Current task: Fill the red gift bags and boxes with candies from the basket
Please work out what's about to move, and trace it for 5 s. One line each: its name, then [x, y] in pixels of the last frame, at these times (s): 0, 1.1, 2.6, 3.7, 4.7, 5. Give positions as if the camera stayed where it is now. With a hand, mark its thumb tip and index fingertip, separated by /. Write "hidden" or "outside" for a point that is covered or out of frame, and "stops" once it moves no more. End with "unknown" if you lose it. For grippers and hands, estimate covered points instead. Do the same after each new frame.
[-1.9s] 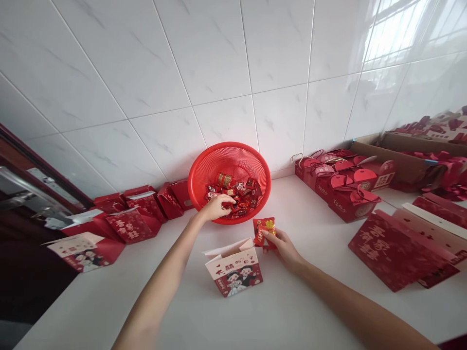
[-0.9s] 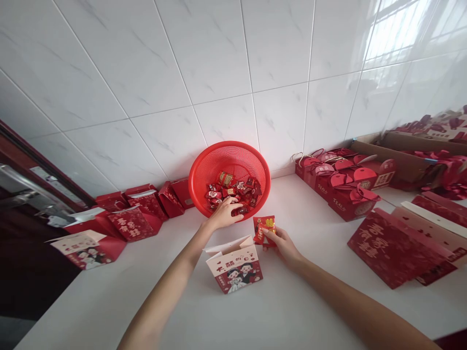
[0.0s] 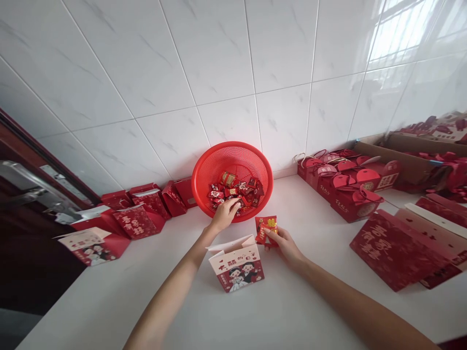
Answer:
red and cream gift box with wedding couple: [237, 265] [237, 265] [237, 265] [238, 252] stops
bunch of red candies with red and gold packet: [266, 229] [267, 230] [244, 195] [242, 206] [229, 214] [226, 217]
left hand: [239, 204]/[242, 200] [211, 203]/[220, 196] [216, 213]/[215, 202] [228, 247]/[233, 224] stops
right hand: [264, 228]/[263, 234] [265, 229]/[264, 235] [238, 198]/[234, 193] [240, 216]/[241, 212] [227, 221]/[240, 223] [231, 223]/[231, 221]

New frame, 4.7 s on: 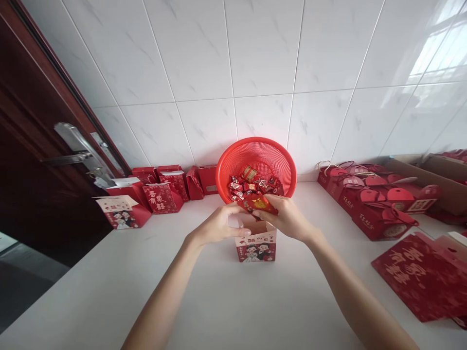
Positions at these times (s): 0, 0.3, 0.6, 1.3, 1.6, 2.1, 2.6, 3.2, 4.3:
bunch of red candies with red and gold packet: [258, 204] [255, 206] [258, 217] [257, 226] hidden hidden hidden hidden hidden
left hand: [252, 233]/[257, 212] [254, 234]/[257, 214] [254, 233]/[256, 212] [252, 232]/[255, 211] [252, 229]/[255, 214] [251, 228]/[253, 215] [249, 214]/[254, 198] [248, 214]/[255, 209] [251, 212]/[252, 206]
right hand: [255, 210]/[267, 215] [260, 212]/[260, 211] [260, 223]/[253, 218] [259, 221]/[247, 226] [264, 213]/[259, 215] [268, 218]/[267, 215] [268, 210]/[269, 217] [264, 209]/[269, 219] [267, 213]/[274, 219]

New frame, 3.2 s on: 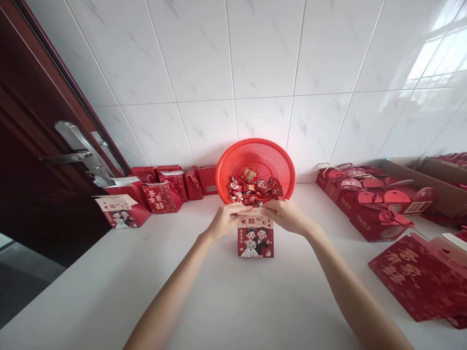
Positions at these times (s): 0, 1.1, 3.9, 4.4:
red and cream gift box with wedding couple: [255, 235] [256, 235] [405, 265] [405, 265]
red and cream gift box with wedding couple: [120, 212] [120, 212] [120, 217] [215, 235]
left hand: [247, 214]/[254, 210] [250, 212]/[251, 207] [119, 191]/[119, 198] [218, 198]/[217, 201]
right hand: [263, 210]/[268, 220] [266, 214]/[273, 220] [265, 256]/[260, 259] [264, 251]/[264, 238]

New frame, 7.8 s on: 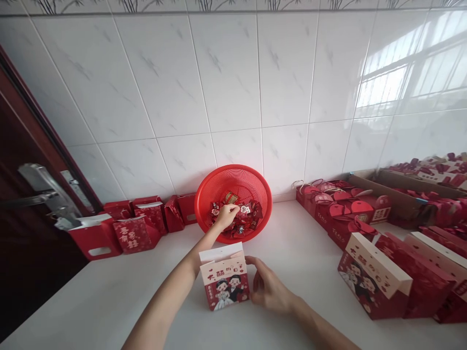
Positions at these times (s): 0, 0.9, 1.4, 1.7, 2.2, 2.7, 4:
bunch of small red wrapped candies: [243, 210] [232, 215] [252, 235] [264, 249] [264, 251] stops
left hand: [240, 207]/[241, 215] [229, 210]/[231, 212] [249, 231]/[250, 225] [260, 244]/[264, 243] [229, 221]/[230, 219] [230, 230]/[238, 222] [237, 235]/[241, 229]

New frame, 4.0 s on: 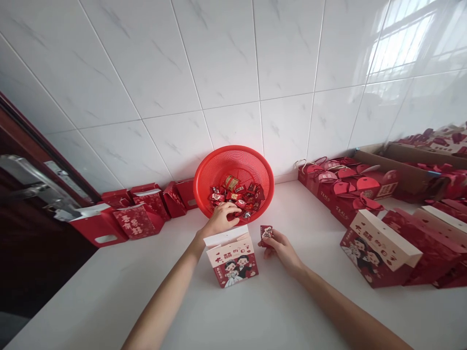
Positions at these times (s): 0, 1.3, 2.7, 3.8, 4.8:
bunch of small red wrapped candies: [266, 234] [268, 233] [267, 234] [233, 186] [247, 179]
left hand: [238, 218]/[242, 212] [243, 214]/[246, 212] [230, 205]/[232, 211] [221, 182]/[227, 185] [231, 189]/[233, 187]
right hand: [262, 237]/[264, 240] [265, 237]/[265, 237] [264, 239]/[264, 237] [227, 192]/[231, 186] [242, 180]/[248, 179]

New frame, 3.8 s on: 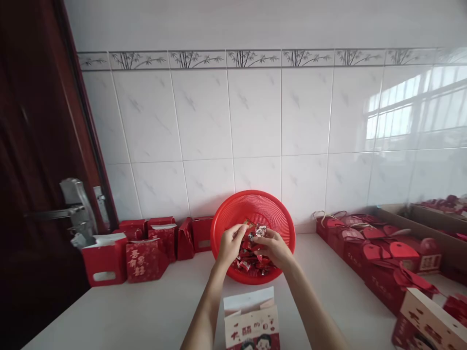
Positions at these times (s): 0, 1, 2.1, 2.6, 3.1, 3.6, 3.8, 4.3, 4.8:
bunch of small red wrapped candies: [258, 232] [271, 226] [264, 225] [263, 225] [267, 225] [267, 225] [267, 225] [270, 225] [275, 222]
left hand: [245, 226]/[249, 229] [252, 234]/[252, 232] [251, 226]/[248, 217] [259, 231]/[257, 222] [225, 232]/[229, 228] [237, 241]/[241, 242] [238, 241]/[242, 239] [235, 254]/[236, 254] [256, 253]/[262, 255]
right hand: [253, 238]/[254, 232] [266, 226]/[272, 226] [260, 234]/[261, 226] [258, 227]/[256, 224] [264, 223]/[265, 222] [263, 223]/[265, 223] [264, 223]/[265, 223] [267, 222]/[268, 220] [272, 219]/[273, 220]

